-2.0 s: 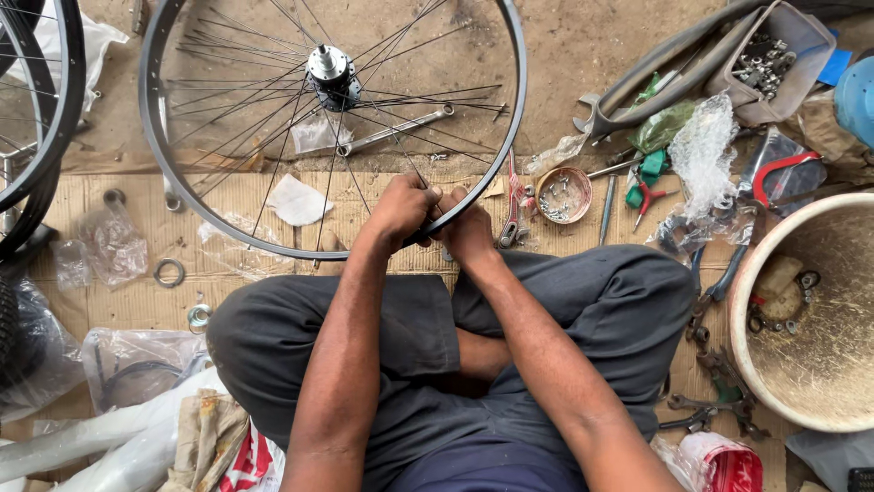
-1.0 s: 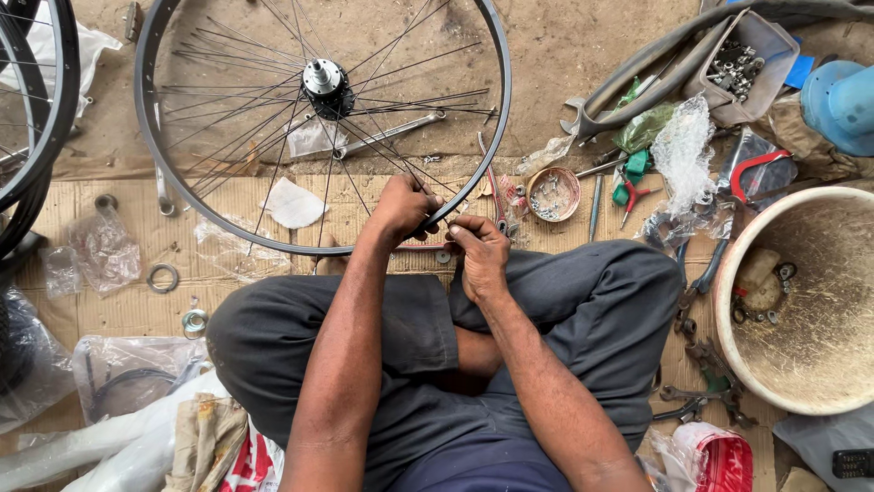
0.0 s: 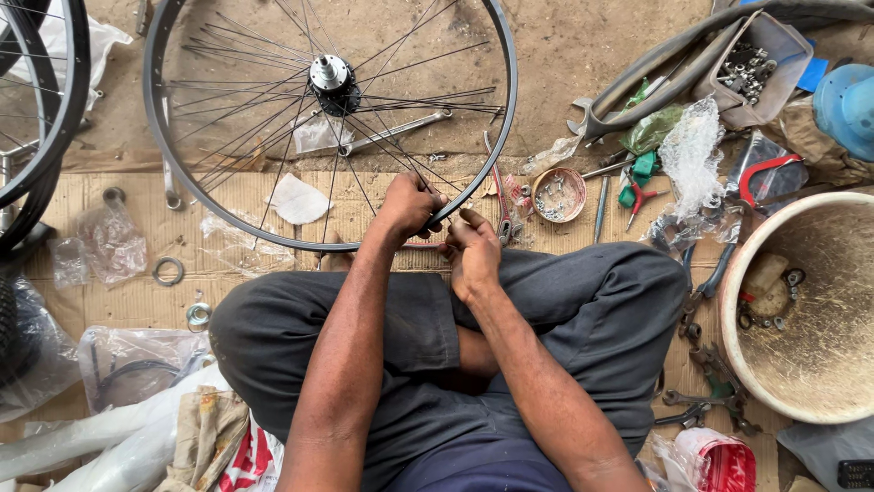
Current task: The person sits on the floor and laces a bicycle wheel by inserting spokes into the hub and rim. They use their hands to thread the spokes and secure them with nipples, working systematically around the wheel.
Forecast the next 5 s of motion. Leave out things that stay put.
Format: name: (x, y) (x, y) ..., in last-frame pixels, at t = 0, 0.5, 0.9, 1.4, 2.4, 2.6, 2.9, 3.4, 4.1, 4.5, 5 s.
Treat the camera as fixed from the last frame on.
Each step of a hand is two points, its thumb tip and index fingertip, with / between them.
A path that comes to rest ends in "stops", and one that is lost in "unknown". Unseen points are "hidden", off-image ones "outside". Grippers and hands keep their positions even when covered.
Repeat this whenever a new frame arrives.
left hand: (447, 194)/(436, 200) (449, 194)/(439, 201) (449, 197)/(440, 204) (450, 197)/(439, 203) (440, 202)/(435, 201) (411, 195)/(410, 190) (388, 197)/(360, 176) (415, 182)/(393, 168) (422, 203)/(427, 212) (436, 202)/(422, 203) (440, 201)/(422, 199)
right hand: (463, 221)/(460, 215) (462, 214)/(452, 214) (466, 215)/(458, 218) (464, 220)/(462, 210) (464, 215)/(456, 220) (516, 195)/(511, 194) (573, 194)/(570, 183) (558, 190)/(563, 169) (537, 191)/(545, 158) (543, 191)/(541, 177) (558, 177)/(557, 171)

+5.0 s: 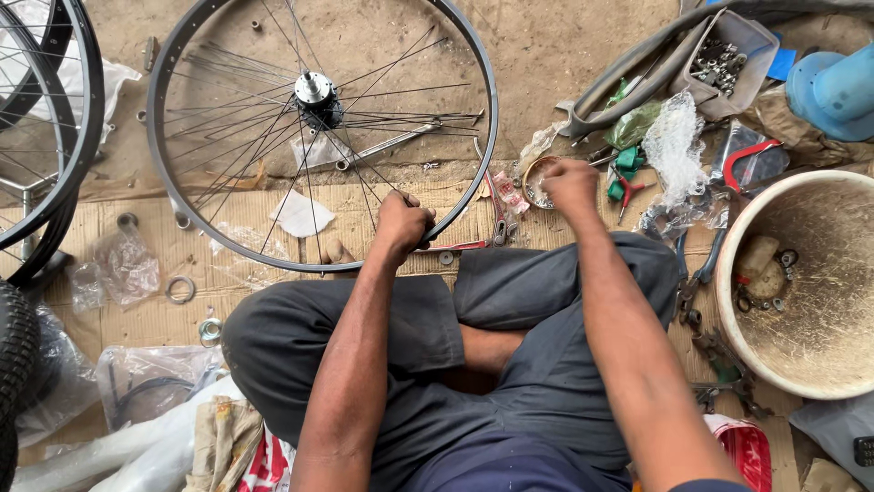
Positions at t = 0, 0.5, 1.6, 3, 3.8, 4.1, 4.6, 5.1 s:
left hand: (434, 209)/(417, 209) (434, 211)/(419, 207) (436, 204)/(422, 203) (442, 200)/(435, 208) stops
right hand: (546, 181)/(545, 176) (524, 187)/(527, 188) (440, 227)/(445, 223) (446, 216)/(450, 210) (448, 214)/(451, 210) (449, 212)/(452, 210) (452, 210)/(454, 210) (412, 132)/(416, 101)

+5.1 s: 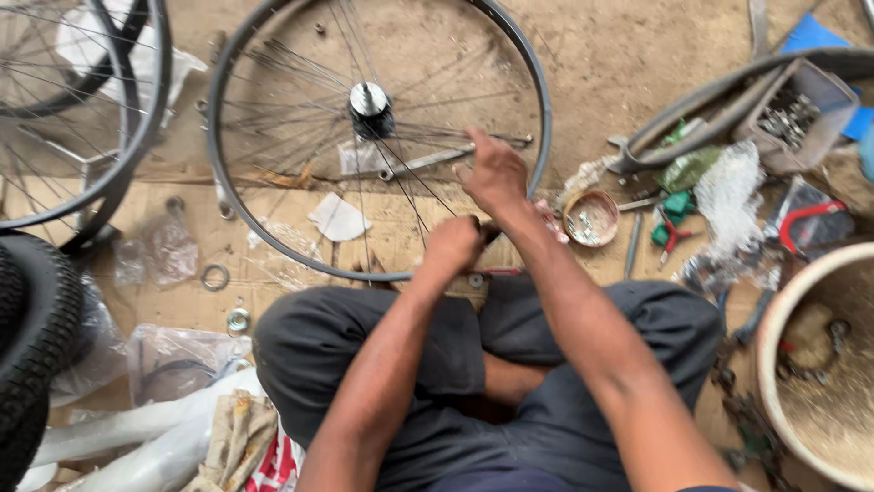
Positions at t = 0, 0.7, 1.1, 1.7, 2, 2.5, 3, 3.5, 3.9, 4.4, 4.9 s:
bicycle wheel with dark rim, hub and loose spokes: (376, 116) (441, 66) (427, 84) (401, 117) (402, 122) (398, 113) (401, 109) (384, 122) (392, 126) (398, 125) (390, 126)
left hand: (491, 234)/(476, 237) (478, 229)/(479, 231) (425, 236)/(426, 241) (429, 273)/(428, 276) (437, 275)/(426, 273) (433, 176)/(423, 170) (441, 168)/(434, 166) (441, 186)/(444, 178) (427, 164)/(421, 158) (422, 143)/(435, 146) (466, 232)/(465, 241)
right hand: (465, 165)/(473, 135) (495, 120)/(509, 126) (477, 175)/(486, 183) (411, 213)/(419, 207) (460, 207)/(476, 212) (440, 117)/(436, 128) (434, 83)/(438, 88) (523, 260)/(519, 257) (517, 272)/(508, 264) (528, 265)/(524, 250) (515, 269)/(514, 259)

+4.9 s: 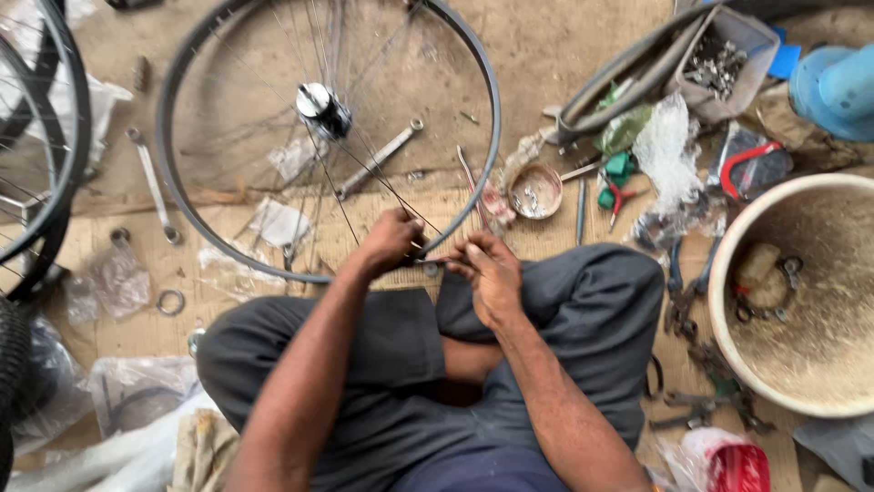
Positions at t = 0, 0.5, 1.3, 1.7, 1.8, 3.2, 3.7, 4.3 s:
left hand: (421, 218)/(422, 227) (427, 219)/(421, 221) (432, 215)/(425, 219) (431, 216)/(420, 212) (434, 219)/(427, 214) (439, 222)/(431, 224) (443, 222)/(432, 228) (429, 224)/(418, 231)
right hand: (473, 248)/(472, 238) (448, 254)/(445, 248) (437, 242)/(443, 241) (439, 236)/(450, 236) (441, 235)/(450, 234) (443, 239)/(448, 237) (448, 237)/(450, 234) (500, 221)/(496, 218)

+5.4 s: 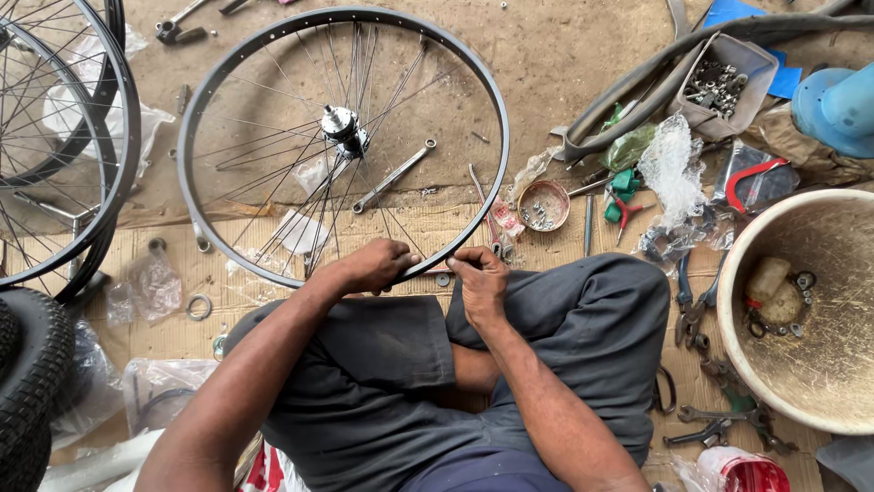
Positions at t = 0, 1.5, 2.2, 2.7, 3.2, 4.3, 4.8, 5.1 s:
left hand: (417, 257)/(404, 271) (448, 236)/(438, 240) (442, 231)/(434, 234) (440, 234)/(426, 241) (444, 240)/(439, 249) (454, 232)/(446, 242) stops
right hand: (451, 262)/(456, 256) (449, 266)/(453, 266) (450, 255)/(456, 256) (451, 255)/(460, 249) (451, 254)/(458, 250) (465, 247)/(469, 243) stops

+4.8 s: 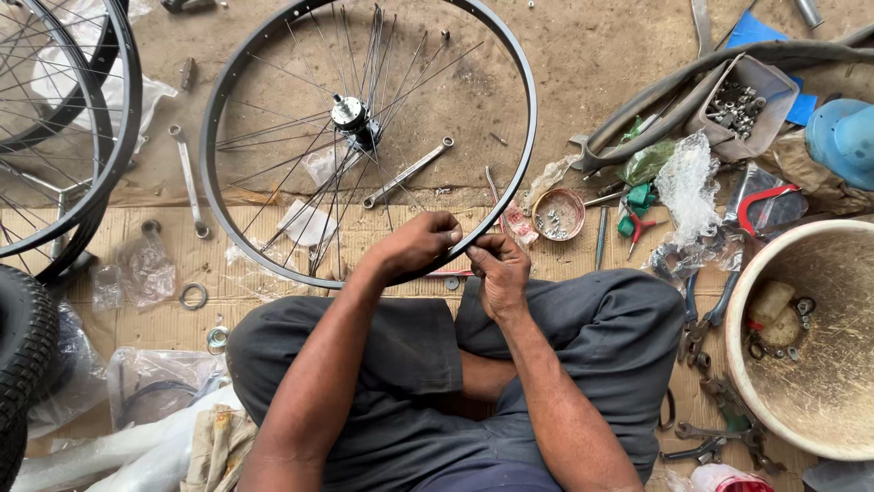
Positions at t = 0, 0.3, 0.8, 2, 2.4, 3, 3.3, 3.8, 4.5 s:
left hand: (461, 232)/(453, 246) (462, 233)/(457, 244) (462, 231)/(450, 245) (391, 182)/(386, 188) (399, 185)/(390, 190) (409, 178)/(400, 177) (414, 223)/(415, 232) (445, 250)/(439, 252) (461, 234)/(454, 236)
right hand: (472, 249)/(477, 245) (473, 249)/(478, 245) (470, 251)/(474, 247) (402, 155)/(399, 159) (399, 116)/(399, 105) (451, 275)/(449, 266) (504, 267)/(497, 256) (492, 288)/(492, 280) (472, 260)/(478, 252)

